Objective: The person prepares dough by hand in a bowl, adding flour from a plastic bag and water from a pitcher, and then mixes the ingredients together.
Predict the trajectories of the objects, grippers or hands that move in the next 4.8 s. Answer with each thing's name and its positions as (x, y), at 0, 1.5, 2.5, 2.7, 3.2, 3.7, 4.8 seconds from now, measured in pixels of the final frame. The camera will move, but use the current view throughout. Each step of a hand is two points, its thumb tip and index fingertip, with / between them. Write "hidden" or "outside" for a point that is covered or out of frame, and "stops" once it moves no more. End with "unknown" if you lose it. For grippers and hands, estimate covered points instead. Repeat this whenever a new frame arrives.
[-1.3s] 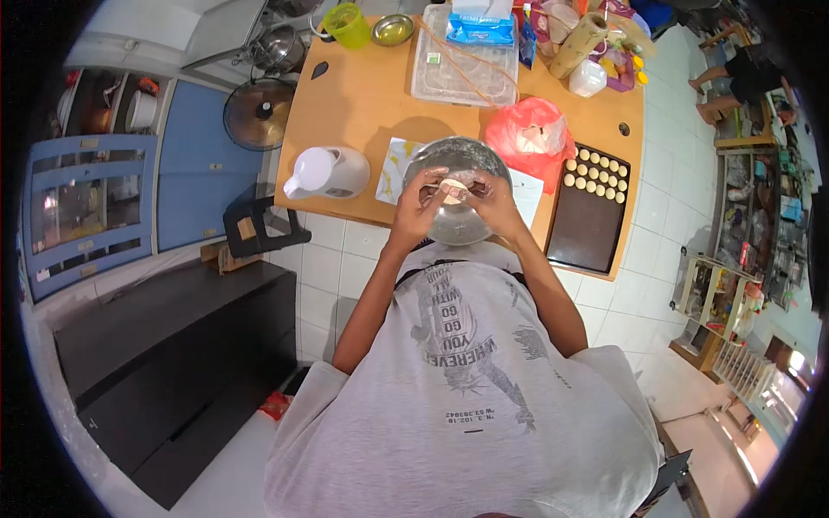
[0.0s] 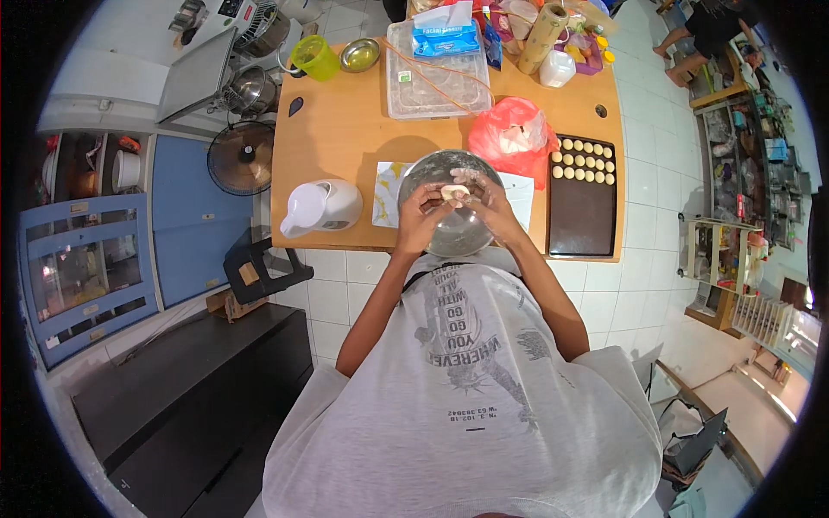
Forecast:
left hand: (456, 205)/(449, 190) (462, 215)/(457, 208) (453, 203)/(450, 193) (454, 199)/(453, 194) (438, 191)/(440, 193) (458, 209)/(447, 188) (439, 191)/(442, 190)
right hand: (459, 195)/(454, 176) (467, 202)/(463, 198) (460, 202)/(458, 190) stops

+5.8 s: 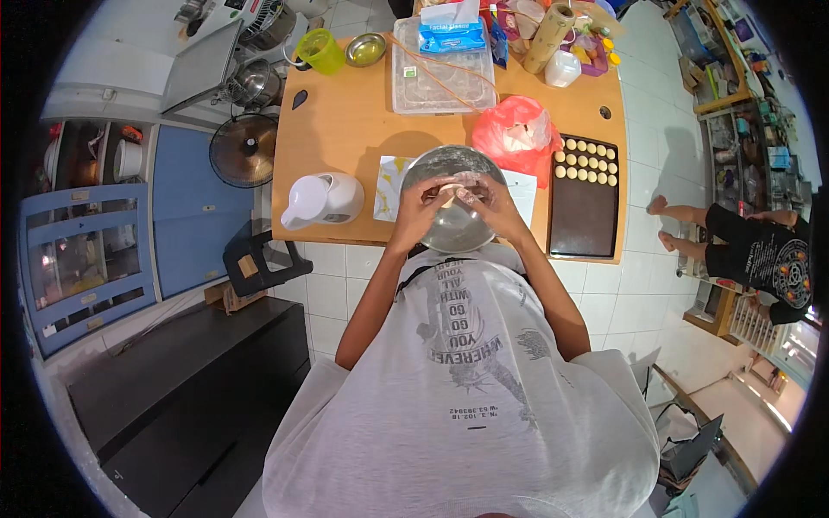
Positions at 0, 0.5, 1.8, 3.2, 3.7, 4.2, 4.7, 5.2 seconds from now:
piece of pale dough: (451, 193) (451, 192) (450, 201) (448, 203) (460, 190) (459, 192) (449, 196) (448, 210)
left hand: (453, 193)/(454, 184) (438, 184)/(437, 175) (447, 186)/(448, 182) (447, 194)/(448, 191) (450, 191)/(450, 176) (450, 187)/(447, 178) (446, 195)/(448, 189) (449, 194)/(451, 188)
right hand: (461, 193)/(459, 183) (465, 191)/(464, 187) (458, 197)/(460, 189) (460, 209)/(462, 204) (461, 199)/(460, 189) stops

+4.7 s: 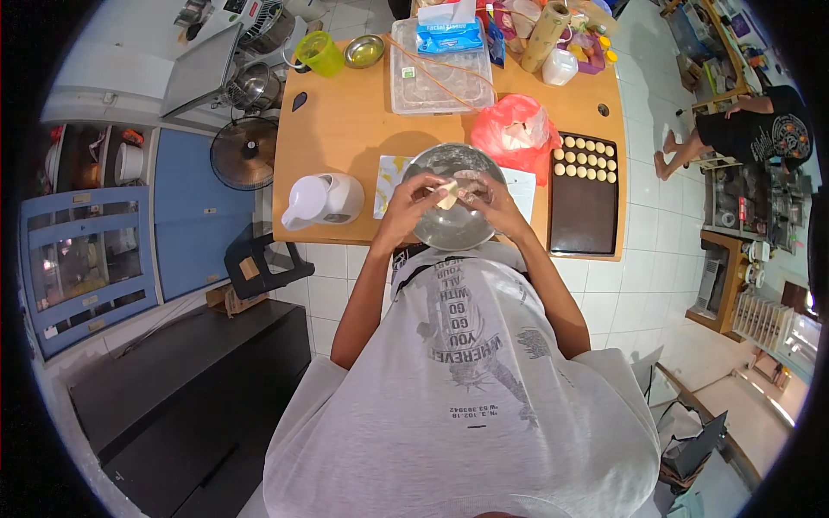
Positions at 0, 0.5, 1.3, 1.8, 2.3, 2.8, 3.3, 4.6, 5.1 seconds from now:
left hand: (445, 193)/(448, 187) (448, 192)/(450, 186) (449, 189)/(450, 185) (437, 179)/(439, 182) (446, 183)/(450, 179) (426, 179)/(428, 177) (450, 185)/(454, 184) (450, 188)/(456, 186) (445, 183)/(444, 182)
right hand: (461, 197)/(460, 182) (460, 202)/(459, 187) (464, 199)/(460, 183) (470, 183)/(469, 181) (461, 190)/(460, 188) (471, 180)/(470, 179) (466, 193)/(464, 186) stops

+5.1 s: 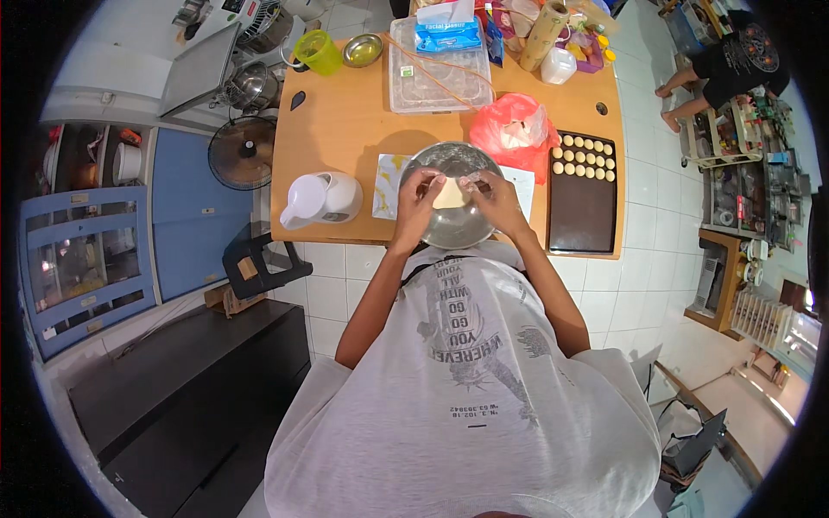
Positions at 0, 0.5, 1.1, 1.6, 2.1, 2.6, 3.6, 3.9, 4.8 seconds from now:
left hand: (445, 181)/(443, 180) (439, 182)/(450, 181) (449, 181)/(453, 184) (434, 174)/(434, 185) (453, 181)/(446, 177) (440, 179)/(460, 179) (441, 162)/(445, 170) (445, 174)/(444, 189) (462, 204)/(460, 195)
right hand: (466, 186)/(469, 176) (462, 195)/(462, 184) (464, 179)/(458, 187) (465, 178)/(470, 186) (462, 200)/(462, 184) (466, 189)/(469, 188) (454, 197)/(455, 188) (457, 196)/(462, 196) (461, 214)/(477, 199)

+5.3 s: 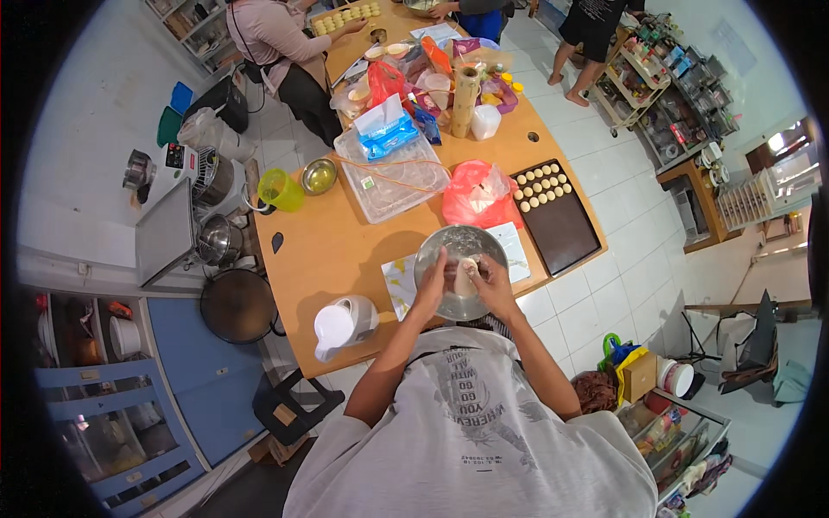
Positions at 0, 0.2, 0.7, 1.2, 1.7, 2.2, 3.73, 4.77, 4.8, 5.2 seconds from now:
left hand: (445, 248)/(458, 259) (450, 257)/(460, 271) (469, 261)/(458, 264) (464, 249)/(458, 251) (453, 243)/(465, 260) (479, 263)/(470, 263) (471, 234)/(466, 232) (433, 243)/(440, 251) (432, 243)/(439, 251) (470, 255)/(464, 253)
right hand: (466, 268)/(469, 264) (466, 264)/(473, 267) (465, 279)/(470, 258) (466, 271)/(469, 266) (477, 245)/(483, 255) (473, 275)/(476, 252) (466, 262)/(468, 250) (471, 250)/(479, 266) (475, 251)/(481, 268) (467, 272)/(467, 252)

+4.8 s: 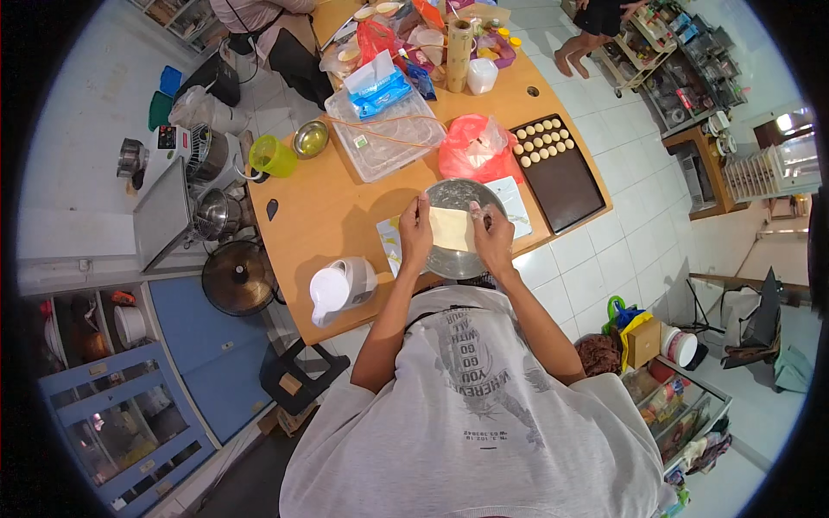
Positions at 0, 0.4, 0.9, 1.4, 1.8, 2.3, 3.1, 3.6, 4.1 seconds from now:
piece of pale dough: (452, 229) (465, 220) (465, 215) (464, 233) (452, 224) stops
clear plastic bag of flour: (486, 145) (486, 145) (486, 145) (486, 145) (486, 145) (486, 145) (485, 147) (509, 133) (486, 200)
left hand: (428, 198)/(436, 207) (468, 209)/(462, 208) (445, 192)/(467, 210) (446, 199)/(442, 214) (444, 223)/(432, 214) (446, 237)/(446, 230) (495, 201)/(495, 198) (475, 181)/(482, 178) (457, 244)/(462, 230)
right hand: (473, 205)/(480, 223) (466, 228)/(465, 208) (463, 207)/(472, 212) (480, 209)/(485, 214) (473, 236)/(478, 217) (464, 249)/(460, 231) (497, 154)/(504, 140) (524, 141)/(512, 134) (505, 167)/(489, 165)

